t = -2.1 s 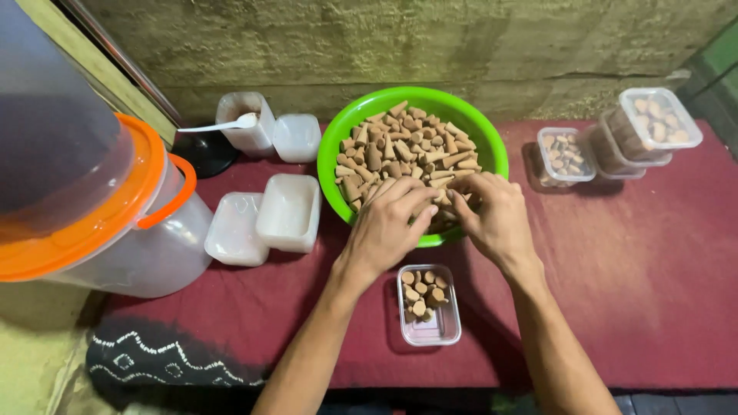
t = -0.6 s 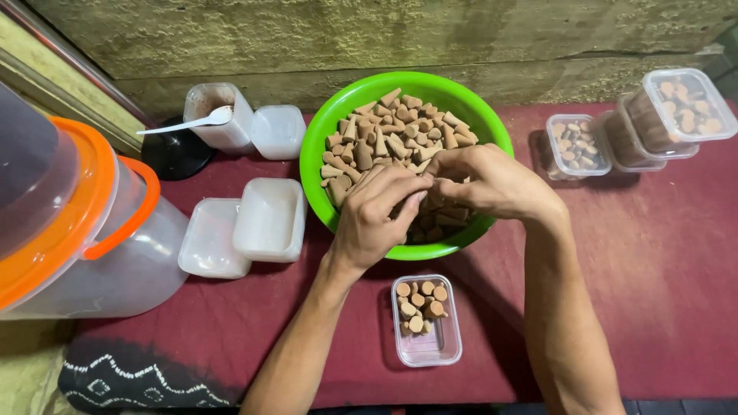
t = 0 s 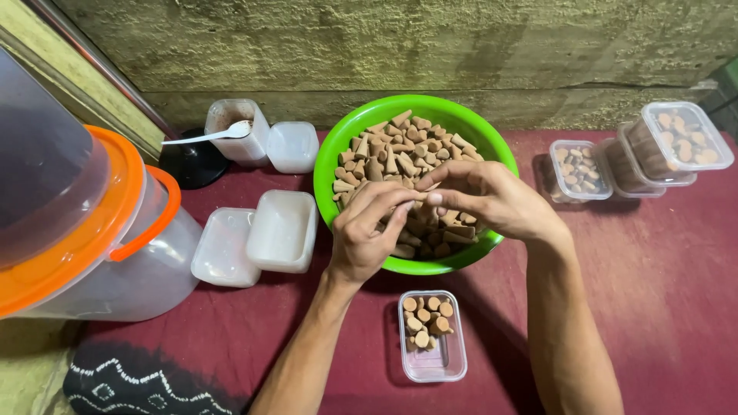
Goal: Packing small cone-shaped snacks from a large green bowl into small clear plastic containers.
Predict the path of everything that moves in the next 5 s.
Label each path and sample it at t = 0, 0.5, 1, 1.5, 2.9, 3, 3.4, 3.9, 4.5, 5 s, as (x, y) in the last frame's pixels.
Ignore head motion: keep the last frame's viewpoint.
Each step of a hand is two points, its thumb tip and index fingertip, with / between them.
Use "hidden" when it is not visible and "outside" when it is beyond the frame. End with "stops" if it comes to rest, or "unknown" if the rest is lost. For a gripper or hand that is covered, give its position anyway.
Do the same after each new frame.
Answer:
tan cone snack: (423, 196) (417, 187) (415, 190) (418, 194) (464, 350) (464, 351) (448, 345) hidden hidden hidden
left hand: (407, 198)/(418, 195) (405, 194)/(407, 190) (403, 192)/(403, 186) (404, 197)/(406, 191) (422, 372)/(423, 368) (427, 371)/(427, 364) (446, 383)/(442, 358) (444, 382)/(440, 352) (442, 382)/(436, 350) (450, 382)/(441, 348)
right hand: (428, 201)/(417, 195) (427, 186)/(419, 171) (429, 194)/(420, 189) (428, 205)/(422, 189) (476, 360)/(478, 346) (472, 361)/(473, 349) (453, 359)/(452, 352) (450, 355)/(450, 348) (455, 354)/(457, 352) (451, 356)/(455, 344)

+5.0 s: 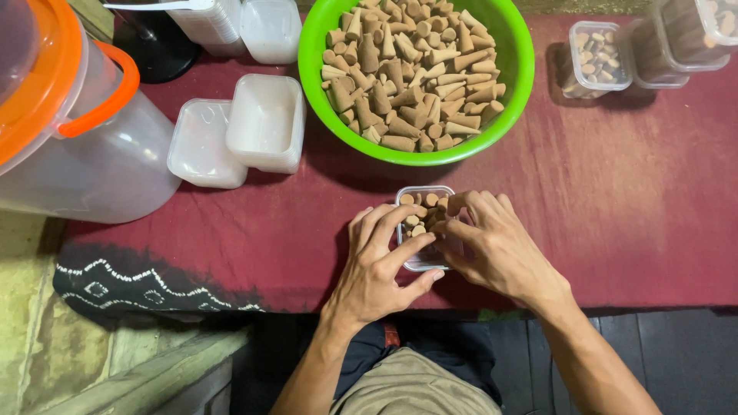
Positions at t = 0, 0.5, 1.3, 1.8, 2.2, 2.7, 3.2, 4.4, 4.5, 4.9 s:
left hand: (441, 269)/(434, 238) (442, 270)/(434, 241) (421, 222)/(417, 199) (421, 140)/(412, 124) (393, 65)/(385, 64) (390, 56)/(380, 37) (392, 63)/(390, 64) (400, 60)/(400, 62) (396, 59)/(397, 50) (393, 37)/(385, 23)
right hand: (443, 249)/(448, 237) (447, 251)/(448, 239) (459, 218)/(452, 214) (430, 144)/(424, 124) (439, 73)/(441, 64) (450, 71)/(449, 57) (465, 46)/(467, 33) (463, 42)/(464, 36) (463, 43)/(462, 38) (461, 53)/(458, 44)

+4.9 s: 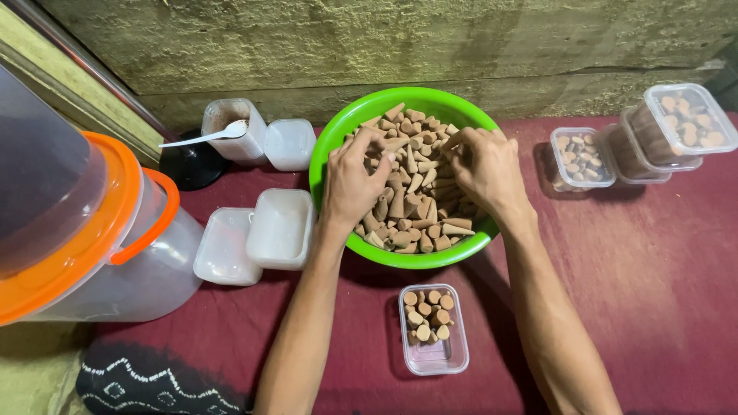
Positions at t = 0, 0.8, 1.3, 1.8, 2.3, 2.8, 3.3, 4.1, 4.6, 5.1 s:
pale tan cone snack: (395, 144) (397, 153) (397, 155) (393, 152) (392, 155) (393, 154) (389, 152) (388, 149) (382, 141) (417, 192)
brown cone snack: hidden hidden hidden hidden hidden hidden hidden hidden (429, 147) (460, 171)
left hand: (393, 157)/(385, 147) (394, 163)/(394, 150) (398, 176)/(401, 164) (379, 157)/(393, 142) (377, 161)/(386, 151) (380, 159)/(387, 150) (379, 158)/(384, 148) (379, 155)/(384, 145) (377, 151)/(383, 131) (411, 203)/(412, 194)
right hand: (455, 160)/(451, 153) (431, 175)/(416, 159) (429, 182)/(423, 164) (430, 185)/(426, 164) (435, 184)/(423, 160) (422, 191)/(405, 161) (426, 192)/(407, 156) (431, 179)/(411, 154) (420, 146)/(423, 116) (454, 178)/(454, 155)

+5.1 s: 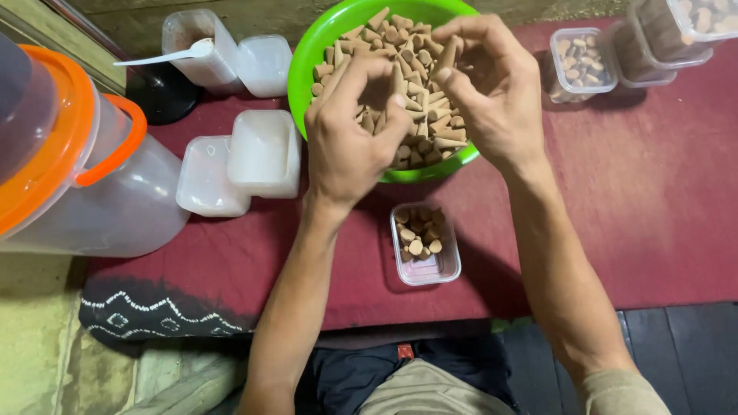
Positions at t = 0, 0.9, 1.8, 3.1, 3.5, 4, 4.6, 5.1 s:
pale tan cone snack: (399, 83) (421, 257) (422, 257) (424, 258) (425, 258) (425, 259) (427, 265) (430, 267)
brown cone snack: (446, 58) (444, 259) (438, 256) (439, 255) (441, 254) (440, 255) hidden hidden
left hand: (393, 96)/(393, 85) (420, 258)/(421, 246) (426, 256)/(427, 247) (426, 257)/(427, 251) (425, 258)/(426, 250) (425, 259)/(428, 252) (418, 267)/(418, 259) (418, 266)/(414, 262)
right hand: (441, 68)/(439, 37) (456, 262)/(451, 256) (446, 261)/(445, 258) (451, 260)/(454, 256) (451, 261)/(456, 255) (450, 262)/(454, 257) (445, 270)/(450, 260) (441, 274)/(441, 264)

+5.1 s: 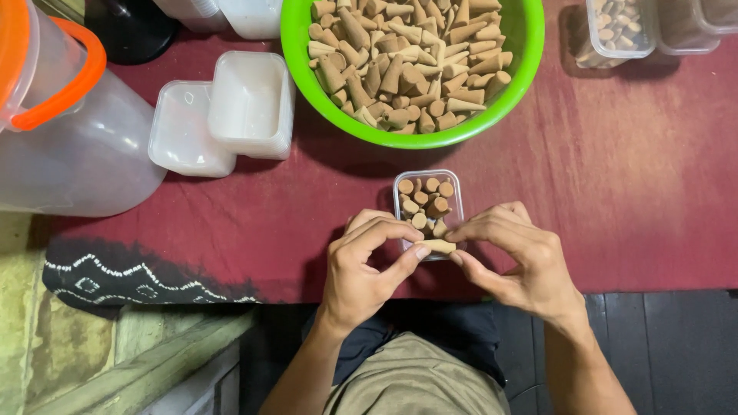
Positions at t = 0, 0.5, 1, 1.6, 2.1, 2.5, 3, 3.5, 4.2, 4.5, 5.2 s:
left hand: (424, 244)/(420, 241) (424, 234)/(427, 231) (427, 232)/(430, 220) (430, 232)/(433, 222) (425, 233)/(438, 222) (423, 237)/(429, 215) (420, 240)/(436, 195) (425, 240)/(437, 194) (423, 240)/(429, 194) (380, 157)/(378, 157) (440, 41)/(432, 44)
right hand: (448, 254)/(450, 244) (449, 248)/(455, 243) (457, 246)/(460, 239) (463, 240)/(458, 235) (466, 240)/(460, 231) (446, 249)/(445, 239) (438, 247)/(449, 242) (445, 243)/(454, 237) (467, 223)/(465, 211) (476, 196)/(475, 180) (446, 60)/(446, 50)

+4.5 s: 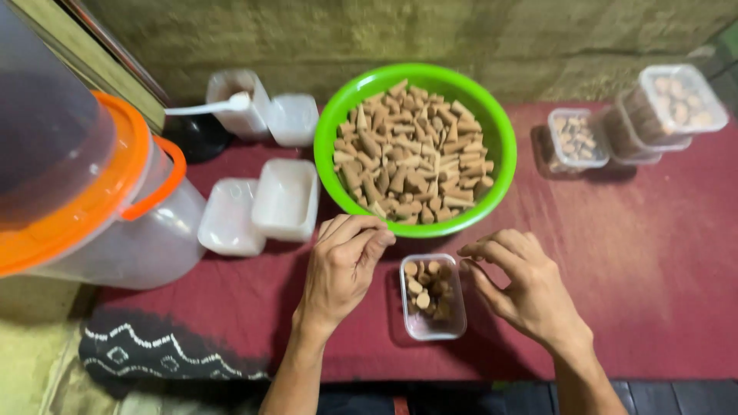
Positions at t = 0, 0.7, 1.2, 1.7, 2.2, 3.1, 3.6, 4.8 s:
left hand: (389, 238)/(387, 237) (435, 153)/(429, 151) (422, 178)/(424, 171) (420, 188)/(427, 178) (398, 145)/(400, 130) (400, 146)/(402, 134) (400, 146)/(402, 134) (405, 151)/(399, 145)
right hand: (468, 270)/(467, 257) (441, 161)/(441, 154) (437, 183)/(443, 175) (441, 165)/(442, 159) (438, 177)/(430, 160) (445, 131)/(459, 146) (465, 165)/(461, 154) (436, 141)/(433, 138)

